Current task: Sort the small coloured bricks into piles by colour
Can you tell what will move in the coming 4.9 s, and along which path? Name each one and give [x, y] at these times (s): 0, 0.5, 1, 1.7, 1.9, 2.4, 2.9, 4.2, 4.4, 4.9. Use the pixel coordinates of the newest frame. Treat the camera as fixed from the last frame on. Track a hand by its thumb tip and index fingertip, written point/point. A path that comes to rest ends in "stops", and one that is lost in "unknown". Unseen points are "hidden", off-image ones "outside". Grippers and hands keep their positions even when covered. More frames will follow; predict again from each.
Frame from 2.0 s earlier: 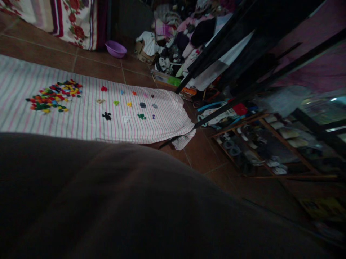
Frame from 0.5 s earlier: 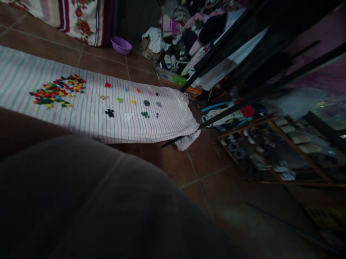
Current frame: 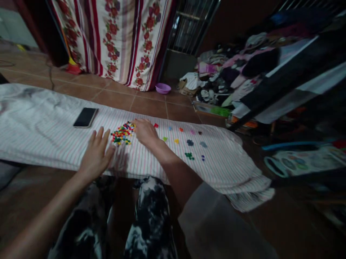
small white brick: hidden hidden hidden hidden hidden [134, 134] [134, 133] [174, 152] [172, 151] hidden
right hand: [134, 130]/[129, 126] [141, 134]/[138, 132] [138, 136]/[134, 133] [135, 137]/[130, 137] [135, 138]/[131, 138] [137, 136]/[132, 135] [136, 136]/[133, 134] [177, 153]/[172, 153] [176, 152]/[172, 152] [149, 132]/[145, 131]

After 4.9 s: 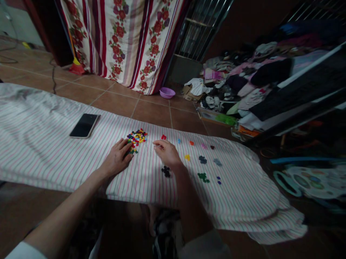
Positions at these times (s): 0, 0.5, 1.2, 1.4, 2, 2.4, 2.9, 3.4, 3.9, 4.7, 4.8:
small light blue brick: hidden [146, 139] [178, 138] [183, 141] [180, 143] hidden hidden hidden hidden hidden hidden
small red brick: hidden hidden hidden hidden hidden hidden [145, 139] [149, 138] [169, 138] hidden hidden
right hand: [157, 147]/[152, 145] [148, 141]/[144, 139] [179, 140]/[176, 137] [185, 144]/[183, 141] [184, 145]/[180, 142] [160, 140]/[156, 138] [146, 143]/[144, 141] [150, 140]/[148, 139] [170, 140]/[169, 139] [149, 135]/[146, 131] [146, 135]/[144, 130]

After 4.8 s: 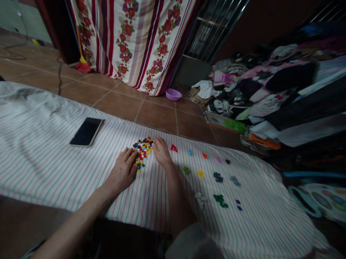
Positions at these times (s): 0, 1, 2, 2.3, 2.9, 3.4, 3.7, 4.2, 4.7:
heap of mixed coloured bricks: [142, 151] [135, 160] [134, 166] [135, 168] [137, 165] stops
small black brick: hidden [137, 140] [137, 140] [137, 140] [137, 140] [137, 140] [140, 140] [143, 140] [165, 145]
left hand: [135, 163]/[137, 153] [129, 160]/[132, 145] [132, 150]/[135, 139] [133, 152]/[138, 141] [123, 150]/[128, 145] [124, 153]/[130, 148] [124, 153]/[130, 149] [124, 153]/[130, 149] [125, 157]/[130, 153]
right hand: [154, 144]/[151, 138] [139, 162]/[132, 155] [147, 163]/[139, 159] [144, 159]/[136, 155] [144, 147]/[138, 145] [141, 149]/[132, 142] [142, 146]/[135, 143] [143, 142]/[141, 139] [167, 147]/[164, 145]

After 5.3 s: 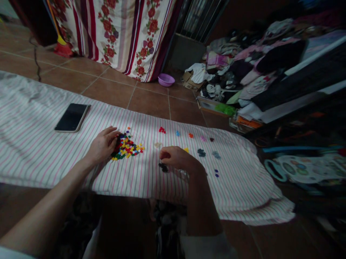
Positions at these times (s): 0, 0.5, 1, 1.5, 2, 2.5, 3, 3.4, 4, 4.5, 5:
small black brick: hidden hidden hidden hidden hidden [130, 138] [147, 143] [161, 154] [160, 159] [160, 159] hidden
left hand: [116, 138]/[120, 134] [116, 139]/[120, 134] [117, 150]/[124, 146] [123, 145]/[127, 144] [123, 145]/[131, 145] [121, 146]/[127, 143] [123, 148]/[130, 144] [127, 147]/[131, 145] [126, 146]/[130, 144] stops
right hand: [166, 162]/[162, 163] [164, 161]/[160, 162] [145, 154]/[139, 157] [142, 142]/[137, 143] [135, 140]/[131, 141] [133, 139]/[131, 139] [151, 146]/[149, 146] [165, 157]/[163, 158] [165, 159]/[161, 161] [166, 157]/[164, 162] [144, 143]/[142, 146]

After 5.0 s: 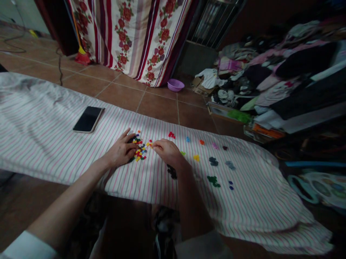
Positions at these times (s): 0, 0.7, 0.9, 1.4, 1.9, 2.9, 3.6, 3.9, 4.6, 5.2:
small dark grey brick: hidden hidden [144, 144] [146, 140] [194, 142] [213, 159] [212, 159] [210, 158] stops
left hand: [134, 149]/[139, 149] [135, 154]/[139, 140] [135, 158]/[135, 139] [135, 158]/[135, 140] [133, 156]/[136, 142] stops
right hand: [154, 147]/[151, 151] [145, 145]/[143, 145] [145, 145]/[143, 145] [148, 142]/[145, 141] [196, 144]/[192, 141] [218, 163]/[214, 158] [211, 161]/[211, 157] [210, 160]/[209, 156] [209, 159]/[208, 155] [212, 156]/[210, 153]

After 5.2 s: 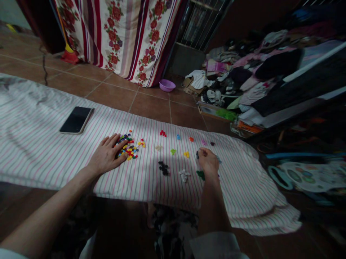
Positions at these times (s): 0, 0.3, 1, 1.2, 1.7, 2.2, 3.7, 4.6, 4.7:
small light blue brick: hidden hidden [136, 148] [137, 150] [145, 144] [177, 141] [179, 139] hidden hidden
right hand: [200, 152]/[199, 149] [203, 149]/[201, 145] [140, 148]/[137, 148] [139, 150]/[137, 149] [148, 146]/[144, 145] [180, 144]/[177, 142] [190, 144]/[187, 141] [135, 145]/[133, 144] [134, 146]/[132, 144]

